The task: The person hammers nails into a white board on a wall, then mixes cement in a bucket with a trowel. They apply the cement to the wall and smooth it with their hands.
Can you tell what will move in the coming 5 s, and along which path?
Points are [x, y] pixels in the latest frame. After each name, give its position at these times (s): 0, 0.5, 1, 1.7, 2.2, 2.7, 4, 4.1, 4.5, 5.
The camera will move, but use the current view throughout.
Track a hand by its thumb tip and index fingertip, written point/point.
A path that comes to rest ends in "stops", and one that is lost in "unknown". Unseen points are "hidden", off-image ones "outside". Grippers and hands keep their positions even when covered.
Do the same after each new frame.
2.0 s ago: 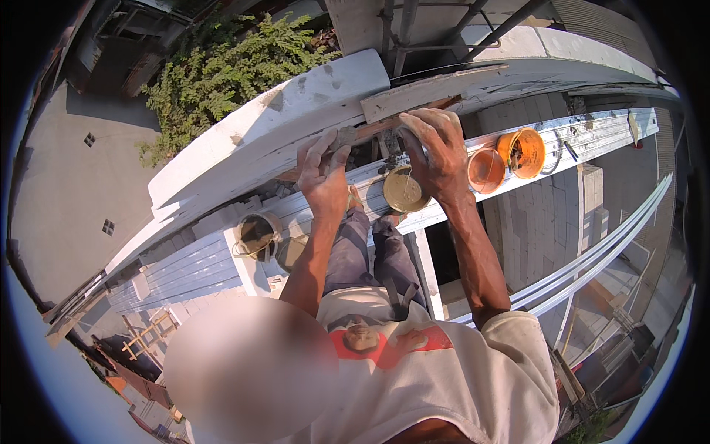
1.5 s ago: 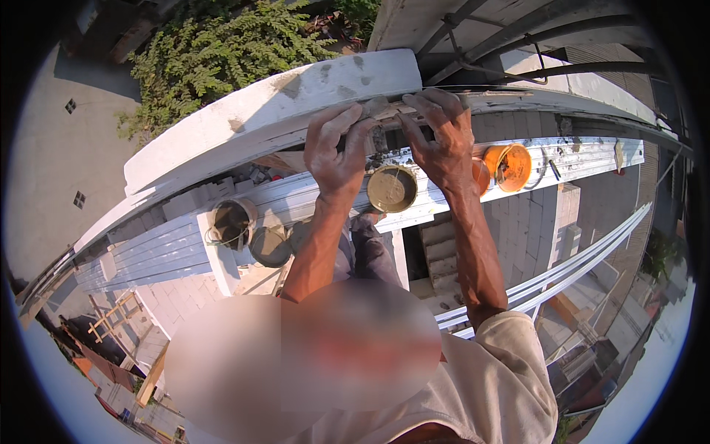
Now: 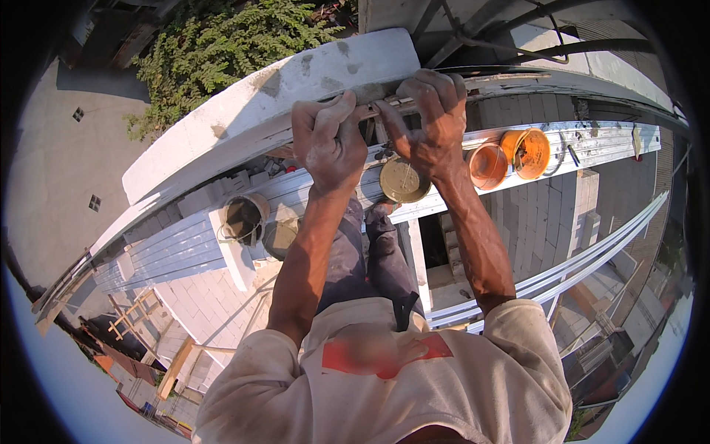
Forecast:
left hand: [354, 103]/[354, 95] [358, 108]/[357, 93] [351, 173]/[346, 159] [330, 232]/[325, 223] [335, 225]/[319, 218] [372, 250]/[345, 221] [378, 245]/[361, 231] [381, 245]/[362, 233] [378, 233]/[358, 234] [367, 233]/[356, 238]
right hand: [383, 107]/[403, 90] [389, 111]/[404, 90] [425, 223]/[433, 208] [395, 275]/[399, 281] [411, 257]/[426, 259] [459, 243]/[458, 248] [455, 203]/[454, 203] [437, 200]/[438, 196] [282, 237]/[282, 233] [247, 220]/[249, 210]

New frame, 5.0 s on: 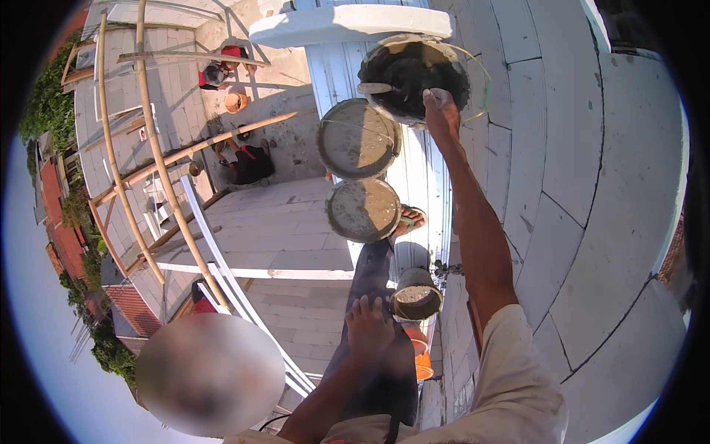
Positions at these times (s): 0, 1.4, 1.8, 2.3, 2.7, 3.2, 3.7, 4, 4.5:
small olive-grey mortar bucket with wire handle: [416, 299] [416, 299] [416, 299] [418, 302] [426, 378] outside outside outside [421, 440]
pointed steel trowel with wooden handle: [430, 98] [454, 287] [446, 310] [445, 298] [464, 348] [441, 416] [422, 417] [412, 417] [420, 433]
left hand: [390, 320]/[378, 298] [382, 322]/[388, 296] [391, 309]/[380, 284] [395, 288]/[394, 283] [393, 367]/[398, 357] [385, 434]/[394, 423] [383, 431]/[391, 423] [381, 429]/[386, 426] [386, 422]/[387, 421]
right hand: [424, 89]/[433, 89] [439, 310]/[441, 307] [420, 327]/[425, 325] [426, 311]/[425, 310] [440, 368]/[445, 365] [446, 424]/[451, 418] [426, 424]/[434, 416] [411, 425]/[420, 416] [424, 442]/[432, 437]

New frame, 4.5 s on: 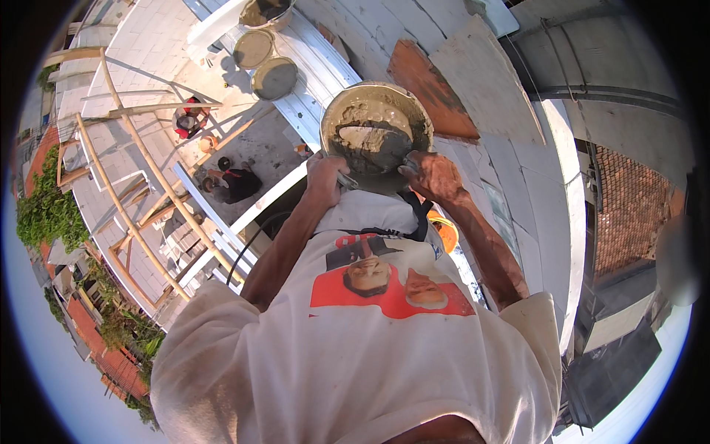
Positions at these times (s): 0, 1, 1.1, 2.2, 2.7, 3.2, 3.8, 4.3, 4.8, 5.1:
small olive-grey mortar bucket with wire handle: [376, 137] [378, 128] [379, 127] [382, 129] [398, 106] [394, 91] [392, 93] [404, 100] [411, 93] [408, 87]
pointed steel trowel with wooden handle: [379, 144] [394, 150] [396, 153] [442, 129] [418, 143] [402, 128] [515, 73] [453, 98] [412, 119] [401, 118]
left hand: [347, 175]/[342, 165] [344, 158]/[344, 146] [341, 160]/[342, 147] [345, 141]/[345, 135] [353, 117]/[364, 100] [351, 106]/[358, 91] [345, 107]/[354, 89] [362, 113]/[369, 94] [369, 109]/[379, 92] [362, 103]/[370, 90]
right hand: [410, 172]/[415, 161] [389, 173]/[395, 161] [390, 173]/[396, 161] [467, 164]/[473, 157] [431, 165]/[435, 155] [400, 146]/[407, 135] [544, 120]/[537, 134] [466, 142]/[475, 131] [417, 134]/[421, 125] [403, 135]/[405, 123]

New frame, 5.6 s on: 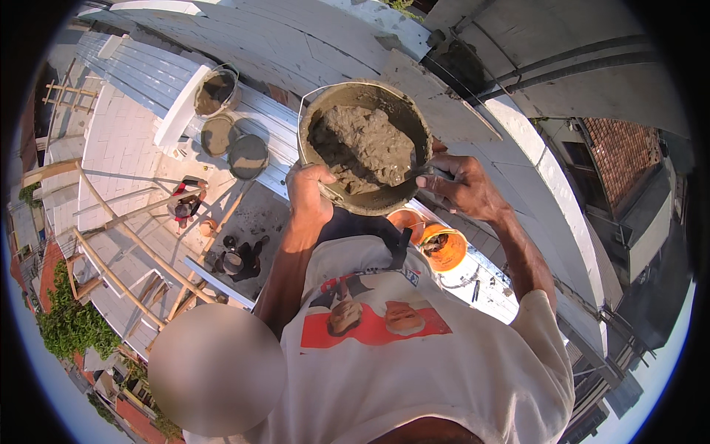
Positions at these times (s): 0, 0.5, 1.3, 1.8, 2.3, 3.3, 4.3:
pointed steel trowel with wooden handle: [383, 153] [430, 113] [381, 170] [379, 156] [447, 100] [383, 171] [425, 135]
left hand: [326, 173]/[326, 158] [335, 177]/[334, 150] [336, 178]/[336, 157] [330, 172]/[330, 153] [327, 169]/[329, 143] [324, 162]/[322, 163] [329, 164]/[332, 146]
right hand: [422, 179]/[424, 173] [470, 153]/[475, 139] [389, 184]/[386, 168] [400, 186]/[400, 172] [485, 134]/[490, 142] [391, 186]/[389, 172] [475, 163]/[474, 173]

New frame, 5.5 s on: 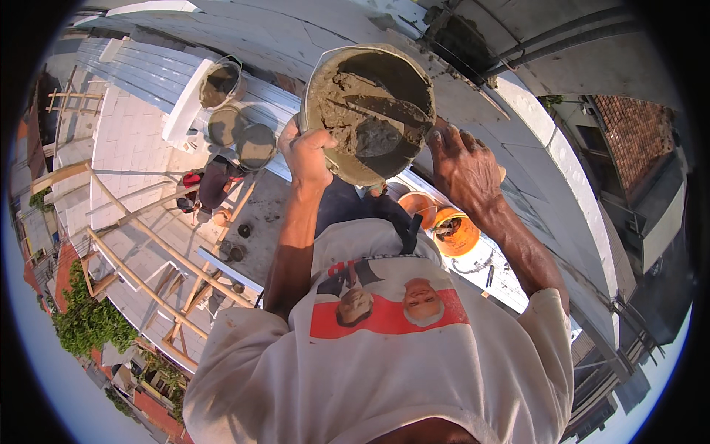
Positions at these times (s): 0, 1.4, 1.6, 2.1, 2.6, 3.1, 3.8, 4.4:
small olive-grey mortar bucket with wire handle: [368, 114] [372, 110] [373, 115] [387, 126] [367, 115] stops
pointed steel trowel with wooden handle: [395, 111] [414, 110] [471, 75] [410, 107] [374, 124] [405, 107] [389, 145] [468, 64]
left hand: [327, 135]/[327, 113] [332, 138]/[333, 113] [337, 137]/[338, 113] [348, 141]/[349, 116] [320, 129]/[324, 102] [332, 133]/[334, 110] [325, 108]/[325, 92] [330, 127]/[332, 107]
right hand: [439, 152]/[435, 133] [465, 139]/[466, 143] [509, 100]/[505, 115] [434, 143]/[434, 121] [430, 146]/[423, 128] [431, 143]/[429, 139] [403, 168]/[402, 158] [506, 92]/[499, 110]

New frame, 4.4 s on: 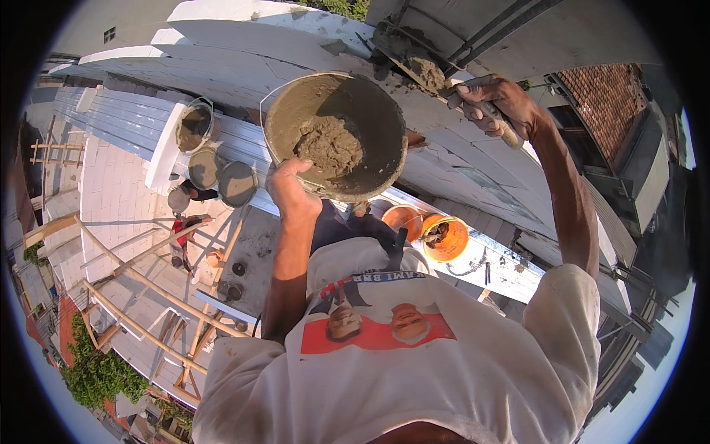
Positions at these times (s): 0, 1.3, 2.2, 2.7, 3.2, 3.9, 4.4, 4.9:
pointed steel trowel with wooden handle: [419, 75] [329, 143] [357, 145] [352, 168] [349, 153] [372, 115] [336, 124] [342, 130]
left hand: [300, 159]/[300, 139] [288, 155]/[284, 143] [298, 165]/[289, 155] [298, 161]/[293, 141] [272, 136]/[283, 119] [300, 165]/[292, 142] [290, 158]/[287, 131] [289, 163]/[285, 141]
right hand: [459, 95]/[457, 113] [382, 173]/[374, 159] [389, 169]/[378, 158] [369, 189]/[368, 182] [395, 190]/[390, 180] [428, 156]/[421, 142] [400, 164]/[387, 147] [384, 173]/[382, 167]

